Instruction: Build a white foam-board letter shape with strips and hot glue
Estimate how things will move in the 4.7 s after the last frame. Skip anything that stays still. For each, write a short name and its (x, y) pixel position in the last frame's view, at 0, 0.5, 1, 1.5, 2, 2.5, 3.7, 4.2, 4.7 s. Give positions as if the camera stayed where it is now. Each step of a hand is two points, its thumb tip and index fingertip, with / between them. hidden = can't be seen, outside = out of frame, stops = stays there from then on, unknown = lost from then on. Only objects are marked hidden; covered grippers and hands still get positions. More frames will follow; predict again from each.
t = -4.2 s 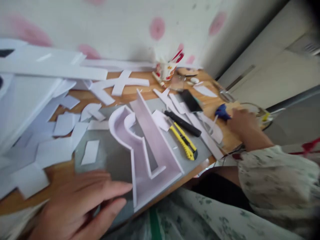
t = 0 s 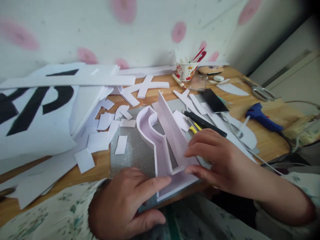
white foam-board letter shape: (164, 143) (164, 145) (159, 154) (141, 186) (164, 151) (166, 138) (161, 135) (159, 139) (159, 139)
left hand: (167, 219)/(171, 180) (142, 152)/(142, 136) (143, 162)/(143, 152) (90, 182)/(90, 168) (143, 123)/(148, 123) (165, 106)/(164, 107) (155, 164)/(164, 153) (151, 163)/(161, 160) (160, 174)/(161, 170)
right hand: (186, 164)/(188, 161) (190, 153)/(180, 139) (180, 164)/(179, 167) (231, 159)/(236, 129) (217, 196)/(209, 185) (184, 197)/(182, 201) (213, 131)/(205, 130) (228, 140)/(221, 140) (213, 132)/(214, 137)

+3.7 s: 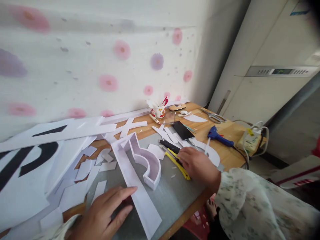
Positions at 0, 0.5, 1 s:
left hand: (131, 206)/(138, 191) (126, 205)/(134, 199) (134, 216)/(136, 212)
right hand: (183, 159)/(179, 159) (196, 165)/(193, 165) (179, 160)/(183, 164)

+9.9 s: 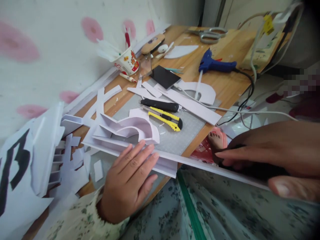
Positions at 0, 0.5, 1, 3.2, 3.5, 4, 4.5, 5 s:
yellow utility knife: (165, 119) (165, 119) (162, 123) (181, 118) (186, 114) (202, 101) (200, 178) (224, 221)
long white foam-board strip: (182, 160) (181, 167) (184, 168) (191, 163) (191, 164) (190, 168) (170, 168) (168, 183)
left hand: (152, 174)/(159, 158) (152, 175)/(158, 160) (152, 174)/(160, 159) (151, 173)/(159, 157) (152, 172)/(160, 158) (154, 175)/(160, 161) (151, 169)/(157, 163) (153, 177)/(158, 166)

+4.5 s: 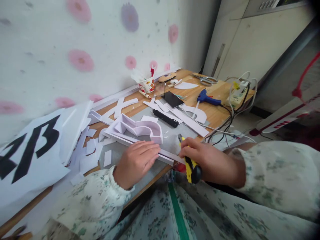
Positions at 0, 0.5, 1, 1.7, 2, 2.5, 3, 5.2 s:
blue hot glue gun: (208, 99) (208, 99) (208, 99) (208, 99) (208, 99) (208, 99) (208, 99) (210, 76)
yellow utility knife: (190, 163) (200, 180) (216, 179) (156, 120) stops
long white foam-board strip: (170, 155) (168, 162) (138, 142) (132, 131) (131, 126) (129, 135) (120, 125) (141, 145)
left hand: (157, 155)/(162, 151) (159, 158)/(163, 152) (127, 147)/(133, 142) (102, 136)/(106, 144) (108, 135)/(111, 141) (117, 153)/(100, 144) (113, 140)/(104, 121) (141, 133)/(146, 129)
right hand: (186, 168)/(180, 160) (196, 176)/(189, 180) (208, 176)/(197, 170) (175, 111)/(166, 106) (168, 142)/(157, 117) (169, 146)/(155, 117) (156, 130)/(150, 103) (193, 92)/(189, 92)

